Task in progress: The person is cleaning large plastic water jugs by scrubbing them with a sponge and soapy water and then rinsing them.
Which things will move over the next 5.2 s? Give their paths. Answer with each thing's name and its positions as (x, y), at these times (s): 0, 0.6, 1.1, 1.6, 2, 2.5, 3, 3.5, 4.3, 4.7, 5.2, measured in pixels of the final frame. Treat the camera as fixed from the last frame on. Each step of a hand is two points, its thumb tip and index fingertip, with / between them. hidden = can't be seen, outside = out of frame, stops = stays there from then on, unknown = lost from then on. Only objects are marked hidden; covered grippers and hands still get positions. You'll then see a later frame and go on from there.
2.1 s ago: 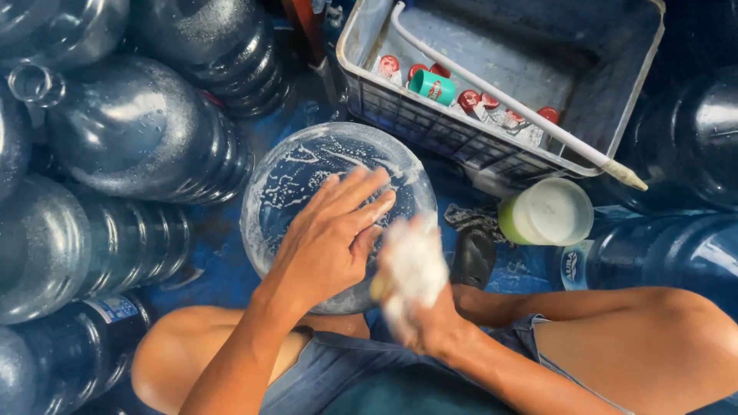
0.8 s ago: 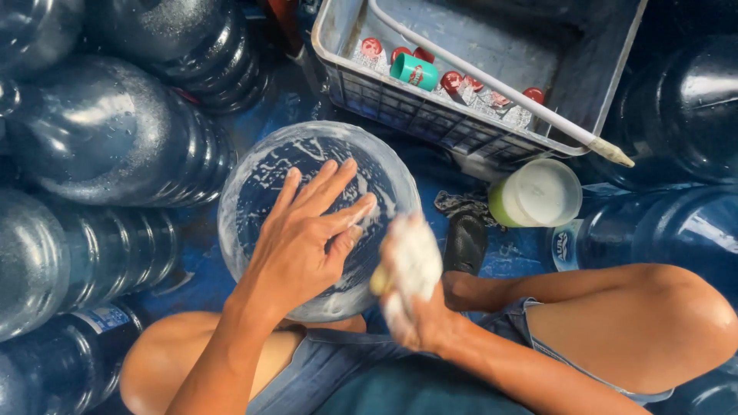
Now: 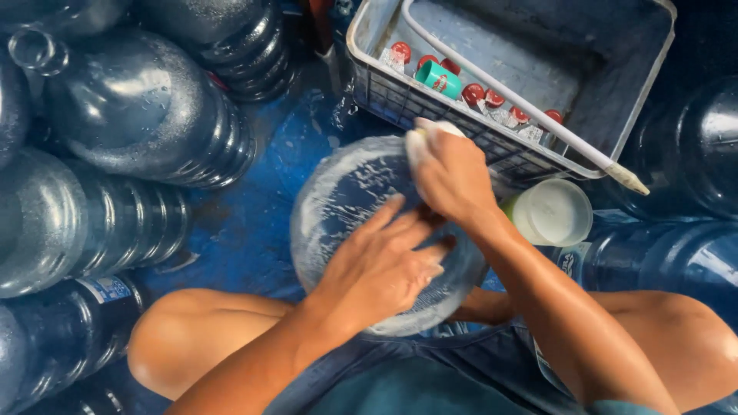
large clear blue water jug with red label: (384, 235) (350, 218) (377, 208) (341, 199) (350, 179) (343, 179) (373, 245) (309, 228) (304, 202) (305, 211) (317, 253)
yellow soapy sponge: (423, 141) (414, 189) (350, 240) (410, 209) (420, 240) (427, 216) (408, 205) (391, 195) (365, 243) (394, 213) (373, 189)
left hand: (436, 266)/(441, 248) (357, 189)/(349, 163) (313, 178)/(329, 132) (279, 158)/(291, 120) (286, 135)/(287, 99) (276, 147)/(269, 109) (344, 200)/(299, 117) (308, 150)/(289, 110) (309, 106)/(292, 95) (308, 112)/(297, 109) (364, 198)/(359, 155)
right hand: (406, 146)/(412, 133) (403, 216)/(396, 162) (348, 275)/(325, 212) (389, 247)/(369, 214) (410, 246)/(428, 209) (418, 235)/(415, 211) (386, 140)/(359, 149) (395, 199)/(383, 181) (355, 255)/(377, 225) (390, 214)/(389, 197) (368, 181)/(352, 177)

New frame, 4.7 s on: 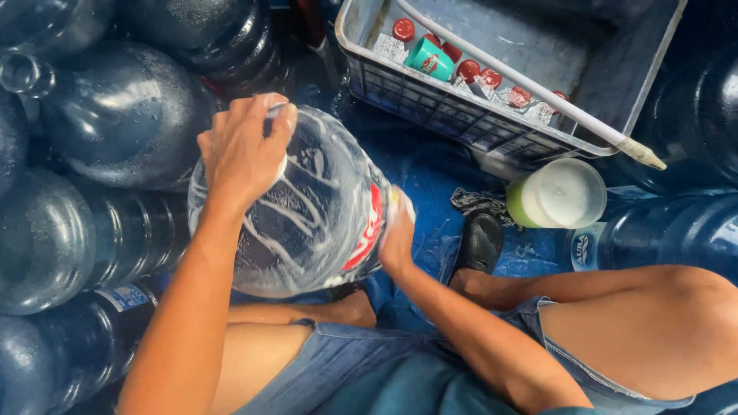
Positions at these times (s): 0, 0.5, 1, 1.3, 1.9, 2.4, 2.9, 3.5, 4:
large clear blue water jug with red label: (300, 205) (308, 245) (312, 232) (314, 217) (341, 198) (360, 193) (359, 173) (373, 203) (372, 204)
yellow soapy sponge: (397, 204) (372, 181) (379, 174) (402, 213) (609, 178) (583, 186) (558, 194) stops
green plastic mug: (430, 60) (430, 60) (430, 60) (430, 60) (430, 60) (411, 56) (419, 71) (437, 44) (486, 115)
left hand: (293, 107)/(285, 106) (350, 188)/(345, 146) (355, 163)/(358, 137) (338, 132)/(339, 115) (340, 135)/(294, 106) (359, 133)/(305, 110) (339, 159)/(285, 130) (341, 162)/(300, 131) (325, 164)/(307, 135)
right hand: (390, 205)/(389, 188) (363, 172)/(348, 170) (364, 178)/(358, 172) (406, 215)/(403, 201) (630, 170)/(619, 169) (428, 51)/(447, 68) (412, 83)/(440, 71) (460, 53)/(466, 56) (519, 122)/(564, 116)

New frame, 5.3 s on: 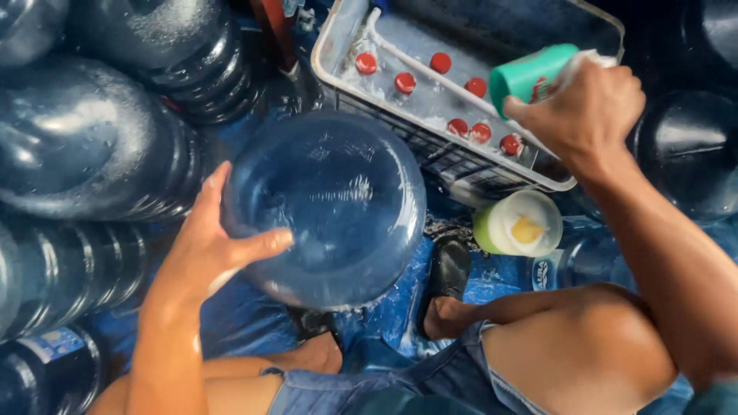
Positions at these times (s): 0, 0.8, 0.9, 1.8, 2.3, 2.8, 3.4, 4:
large clear blue water jug with red label: (325, 211) (345, 211) (345, 213) (332, 198) (327, 190) (333, 200) (340, 182) (352, 181)
green plastic mug: (533, 78) (420, 114) (410, 106) (434, 139) (497, 66) (435, 108) (409, 69) (435, 108)
left hand: (281, 244)/(228, 171) (319, 250)/(239, 175) (322, 252)/(243, 174) (287, 191)/(238, 156) (296, 204)/(227, 150) (326, 244)/(221, 167) (323, 214)/(240, 153) (324, 169)/(274, 130)
right hand: (511, 99)/(564, 102) (414, 119)/(439, 116) (410, 111)/(433, 112) (455, 149)/(517, 143) (483, 93)/(537, 91) (431, 111)/(459, 112) (440, 74)/(440, 80) (495, 90)/(541, 101)

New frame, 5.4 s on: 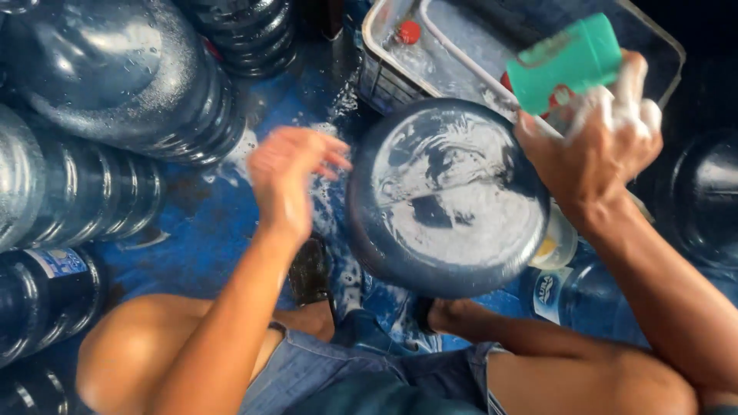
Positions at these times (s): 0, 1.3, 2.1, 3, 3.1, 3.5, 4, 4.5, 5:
large clear blue water jug with red label: (447, 196) (365, 200) (391, 147) (395, 161) (394, 158) (384, 144) (376, 160) (394, 170) (415, 149)
green plastic mug: (564, 65) (566, 43) (448, 95) outside outside (464, 96) (442, 86) outside (496, 38)
left hand: (324, 158)/(331, 158) (250, 111)/(258, 102) (427, 115)/(409, 74) (418, 53)/(401, 29) (414, 67)/(402, 35) (428, 101)/(438, 83) (435, 138)/(438, 107) (447, 93)/(434, 74) (433, 83)/(440, 71)
right hand: (534, 100)/(573, 110) (510, 81)/(552, 95) (444, 96)/(464, 100) outside/(566, 9) (478, 4)/(556, 17) (455, 103)/(483, 95) (447, 91)/(457, 97) (500, 19)/(573, 17) (474, 56)/(515, 53)

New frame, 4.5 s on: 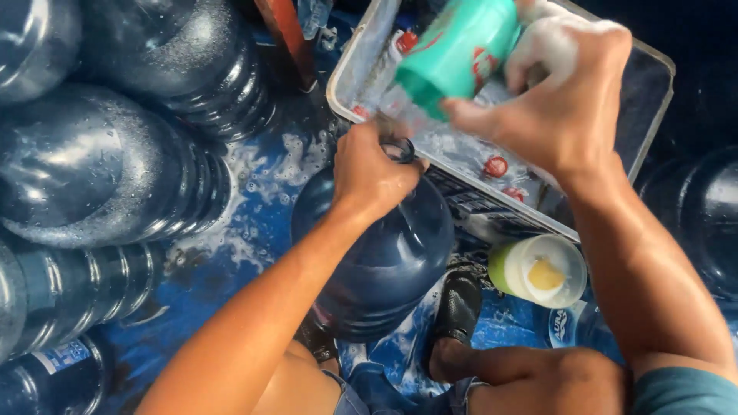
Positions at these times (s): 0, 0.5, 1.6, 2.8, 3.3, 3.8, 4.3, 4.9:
large clear blue water jug with red label: (375, 244) (386, 233) (357, 216) (391, 387) (365, 338) (364, 333) (283, 249) (156, 244)
green plastic mug: (459, 52) (466, 101) (451, 57) (533, 117) (528, 111) (469, 167) stops
left hand: (420, 163)/(405, 145) (399, 164)/(403, 153) (407, 162)/(407, 147) (354, 354)/(355, 351) (364, 306)/(368, 302) (382, 322)/(376, 308) (455, 295)/(468, 261) (381, 249)/(377, 251)
right hand: (458, 97)/(530, 96) (458, 102)/(500, 95) (472, 73)/(524, 66) (527, 106)/(569, 120) (514, 114)/(566, 109) (492, 160)/(520, 172) (412, 233)/(415, 238) (409, 220)/(402, 234)

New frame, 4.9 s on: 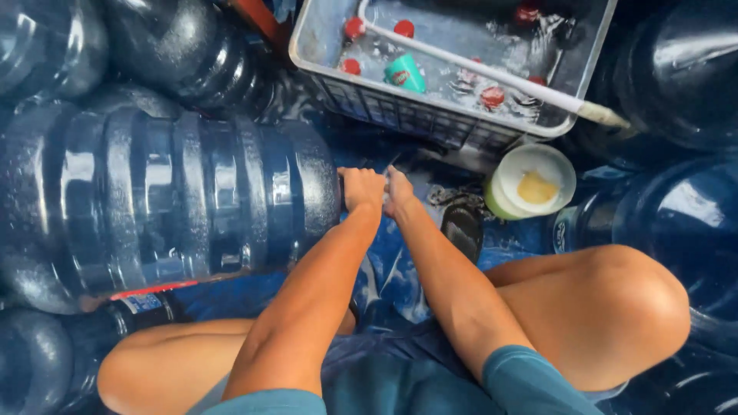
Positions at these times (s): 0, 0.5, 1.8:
large clear blue water jug with red label: (173, 205) (160, 172) hidden
right hand: (394, 166)/(389, 180) (387, 168)/(381, 184) (373, 209)/(378, 204)

